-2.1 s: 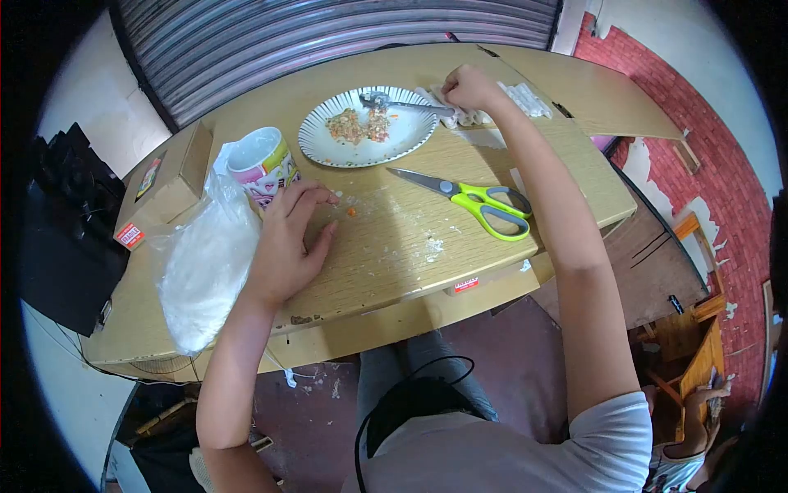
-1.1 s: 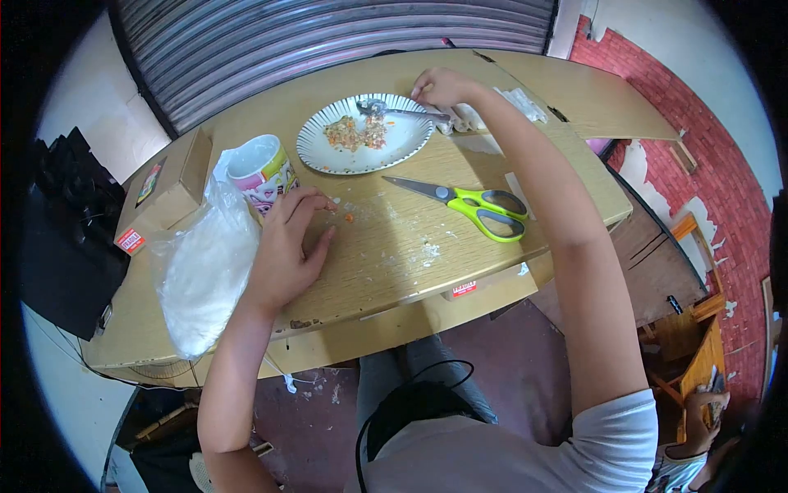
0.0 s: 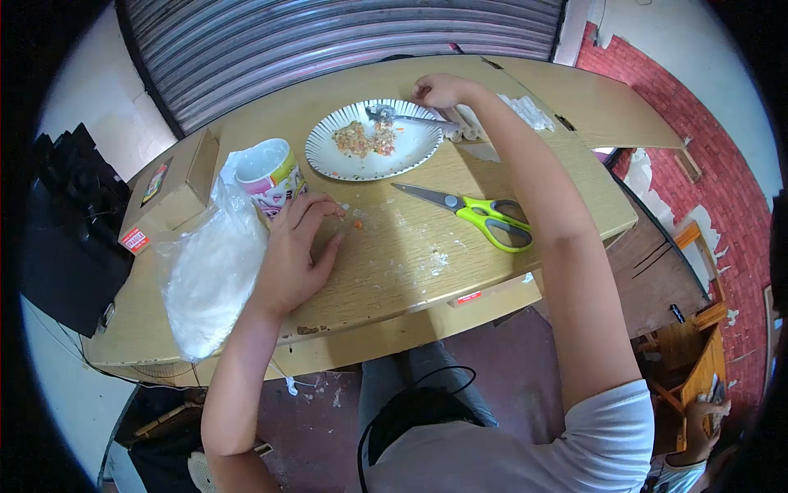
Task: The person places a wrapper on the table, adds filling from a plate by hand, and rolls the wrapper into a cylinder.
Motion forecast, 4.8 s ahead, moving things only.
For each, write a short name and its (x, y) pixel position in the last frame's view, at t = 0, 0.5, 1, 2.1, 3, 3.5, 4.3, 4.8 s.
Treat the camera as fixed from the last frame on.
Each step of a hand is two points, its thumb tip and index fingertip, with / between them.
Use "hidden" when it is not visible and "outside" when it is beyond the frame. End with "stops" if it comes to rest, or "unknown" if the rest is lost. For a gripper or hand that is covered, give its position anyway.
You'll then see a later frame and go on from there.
right hand: (429, 101)/(413, 98) (452, 144)/(453, 103) (448, 133)/(451, 111) (448, 94)/(430, 84) (425, 113)/(419, 113) (528, 90)/(534, 89) (526, 111)/(522, 104) (523, 107)/(520, 97)

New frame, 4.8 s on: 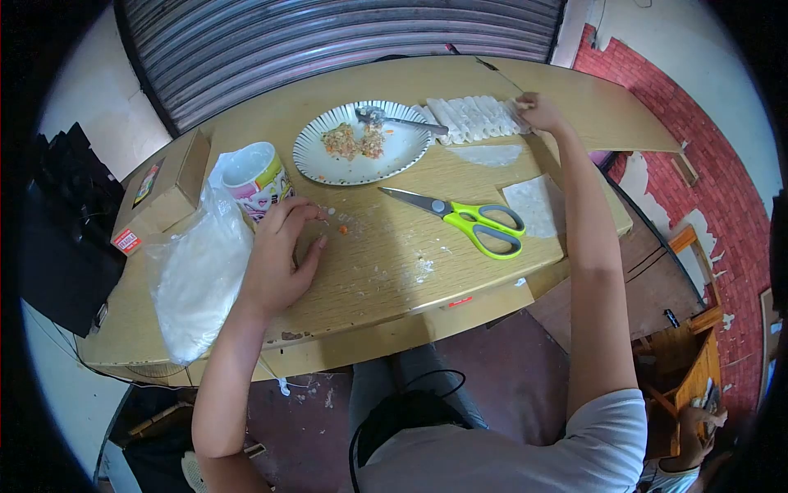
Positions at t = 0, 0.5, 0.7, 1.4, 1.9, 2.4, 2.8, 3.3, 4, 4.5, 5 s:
large square spring roll wrapper: (534, 206) (534, 206) (534, 206) (534, 206) (534, 206) (534, 206) (534, 206) (534, 206) (534, 206) (547, 209) (347, 307)
left hand: (315, 244)/(316, 217) (315, 241)/(316, 215) (409, 241)/(412, 209) (478, 173)/(446, 159) (480, 174)/(447, 154) (482, 170)/(448, 152) (481, 175)/(446, 148) (494, 228)/(476, 197) (328, 295)/(326, 276) (285, 305)/(278, 289) (324, 276)/(296, 216)
right hand: (517, 109)/(514, 99) (415, 104)/(408, 100) (416, 111)/(407, 109) (409, 108)/(402, 110) (407, 107)/(407, 107) (410, 107)/(407, 106) (409, 109)/(407, 110) (421, 84)/(419, 81) (451, 110)/(449, 107) (547, 202)/(554, 184) (365, 244)/(360, 231)

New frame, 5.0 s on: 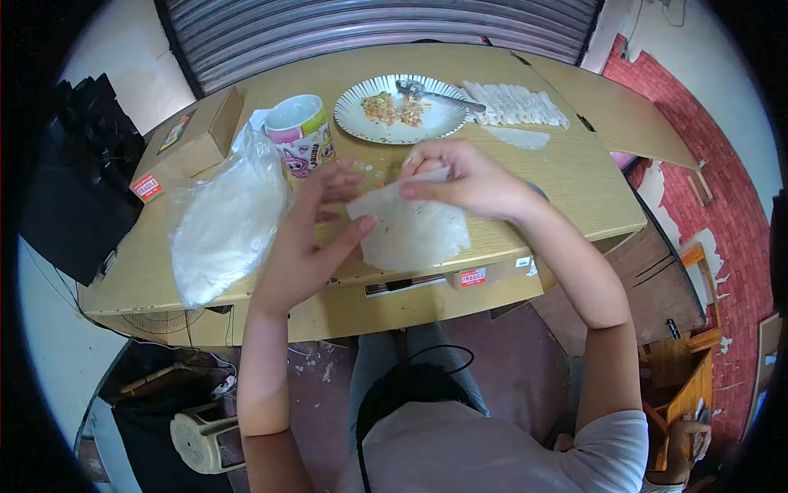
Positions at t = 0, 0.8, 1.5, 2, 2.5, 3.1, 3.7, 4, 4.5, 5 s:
large square spring roll wrapper: (410, 224) (264, 219) (264, 227) (275, 228) (341, 226) (384, 227) (392, 221) (393, 220) (404, 219) (404, 219)
small orange carrot bit: (380, 186) (380, 186) (391, 213) hidden hidden hidden (435, 167) stops
left hand: (364, 219)/(345, 158) (206, 198)/(205, 181) (213, 206)/(214, 187) (226, 203)/(228, 185) (303, 196)/(304, 179) (347, 223)/(342, 183) (361, 211)/(354, 185) (354, 214)/(348, 186) (377, 221)/(375, 179) (387, 231)/(384, 196)
right hand: (405, 196)/(401, 184) (386, 263)/(418, 196) (401, 216)/(386, 205) (406, 213)/(394, 206) (438, 158)/(425, 152) (447, 161)/(441, 154) (440, 231)/(436, 205) (437, 225)/(433, 200) (477, 169)/(471, 153) (528, 147)/(531, 136)

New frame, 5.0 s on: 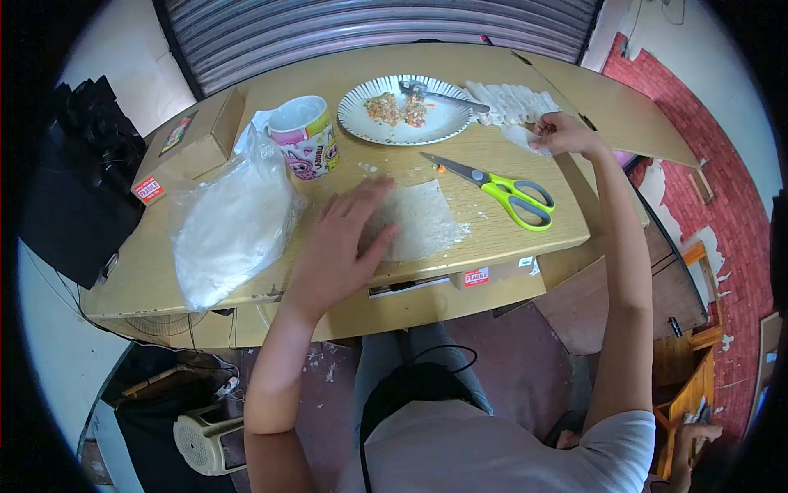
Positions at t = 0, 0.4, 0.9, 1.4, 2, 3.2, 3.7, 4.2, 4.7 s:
small half-round wrapper piece: (526, 139) (454, 159) (406, 225) (404, 202) (396, 243) (410, 238) stops
left hand: (394, 232)/(390, 198) (351, 205)/(340, 205) (372, 217)/(369, 206) (359, 218)/(360, 206) (349, 265)/(358, 237) (355, 265)/(362, 249) (354, 268)/(361, 252) (353, 270)/(359, 253) (354, 264)/(355, 239)
right hand: (532, 147)/(534, 136) (463, 156)/(467, 144) (417, 225)/(412, 212) (452, 189)/(449, 181) (442, 253)/(438, 246) (471, 248)/(465, 240) (473, 249)/(464, 245) (473, 251)/(464, 245) (435, 113)/(426, 98)

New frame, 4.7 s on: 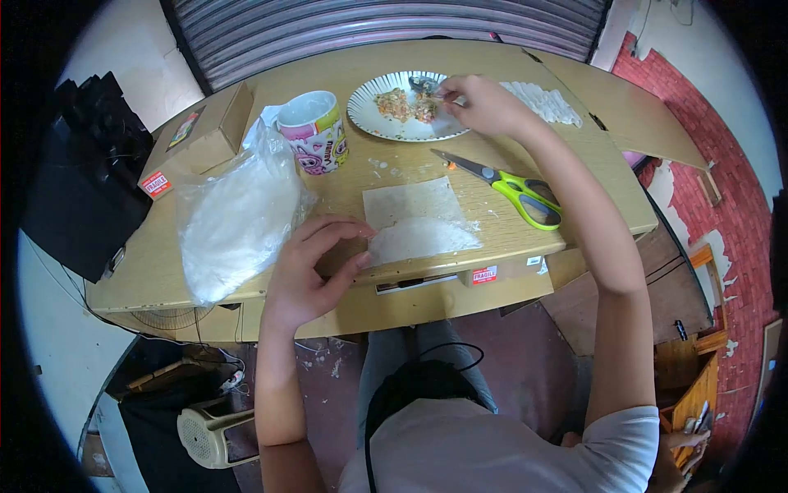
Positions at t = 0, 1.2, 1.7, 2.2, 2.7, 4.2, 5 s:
portion of minced filling: (424, 111) (420, 112) (428, 113) (437, 114) (421, 159) (409, 235) (414, 237)
left hand: (364, 260)/(365, 235) (358, 257)/(359, 235) (359, 256)/(359, 234) (358, 256)/(361, 234) (354, 247)/(353, 227) (388, 258)/(383, 224) (393, 260)/(385, 227)
right hand: (446, 109)/(437, 94) (425, 117)/(429, 107) (432, 119)/(433, 110) (445, 119)/(439, 109) (424, 161)/(415, 158) (416, 245)/(409, 223) (452, 249)/(438, 225)

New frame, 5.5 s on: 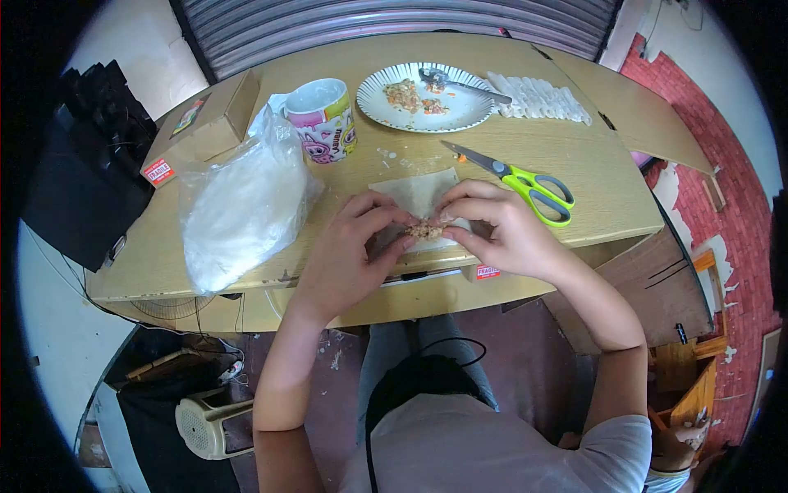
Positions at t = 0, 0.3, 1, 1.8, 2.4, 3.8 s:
left hand: (408, 245)/(405, 224) (406, 242)/(402, 224) (406, 246)/(402, 226) (397, 249)/(393, 207) (398, 247)/(398, 218) (397, 244)/(392, 219)
right hand: (449, 237)/(441, 221) (442, 232)/(436, 215) (436, 235)/(428, 226) (469, 238)/(460, 214) (455, 231)/(449, 217) (423, 246)/(412, 220)

